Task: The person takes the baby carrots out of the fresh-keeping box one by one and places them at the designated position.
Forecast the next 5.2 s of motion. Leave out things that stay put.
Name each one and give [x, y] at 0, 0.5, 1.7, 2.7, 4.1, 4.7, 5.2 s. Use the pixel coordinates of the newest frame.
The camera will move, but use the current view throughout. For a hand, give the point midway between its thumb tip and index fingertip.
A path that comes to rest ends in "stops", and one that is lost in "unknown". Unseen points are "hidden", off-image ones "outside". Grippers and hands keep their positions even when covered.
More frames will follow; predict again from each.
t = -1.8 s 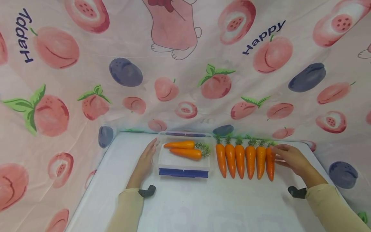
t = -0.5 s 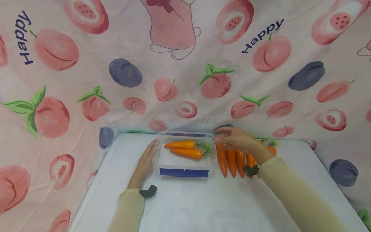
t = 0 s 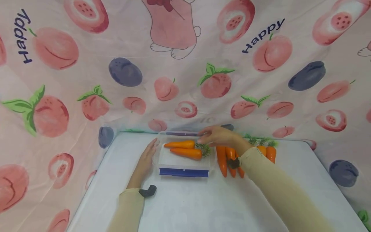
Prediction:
orange toy carrot: [188, 153] [188, 153] [189, 156] [188, 157] [186, 153] [189, 149] [193, 141]
right hand: [198, 139] [188, 143] [185, 154] [187, 155] [188, 153] [188, 146] [196, 140]

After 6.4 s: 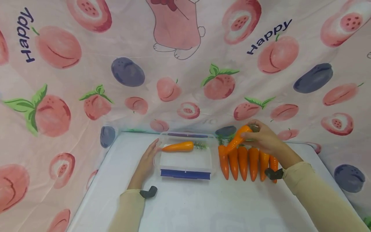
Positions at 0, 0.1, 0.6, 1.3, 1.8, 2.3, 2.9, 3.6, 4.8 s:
orange toy carrot: [238, 139] [241, 141] [261, 143] [286, 151] [293, 158] [289, 166] [284, 166] stops
right hand: [242, 129] [247, 128] [264, 129] [286, 134] [301, 144] [291, 152] [286, 153] [284, 154] [250, 139]

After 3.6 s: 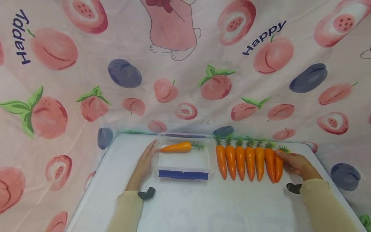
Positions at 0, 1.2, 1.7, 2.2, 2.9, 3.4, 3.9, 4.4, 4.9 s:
right hand: [281, 153] [248, 139] [220, 137] [197, 138] [184, 142] [182, 145] [184, 149] stops

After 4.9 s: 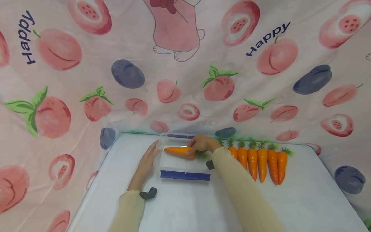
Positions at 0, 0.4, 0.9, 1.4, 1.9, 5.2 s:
orange toy carrot: [181, 151] [181, 149] [182, 143] [192, 141] [208, 143] hidden
right hand: [188, 151] [189, 149] [191, 143] [198, 138] [216, 136] unknown

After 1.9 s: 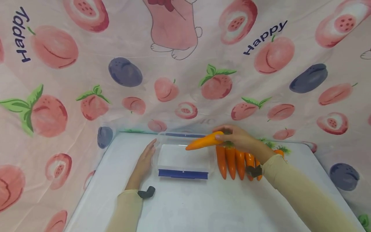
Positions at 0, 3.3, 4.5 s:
orange toy carrot: [206, 141] hidden [288, 168]

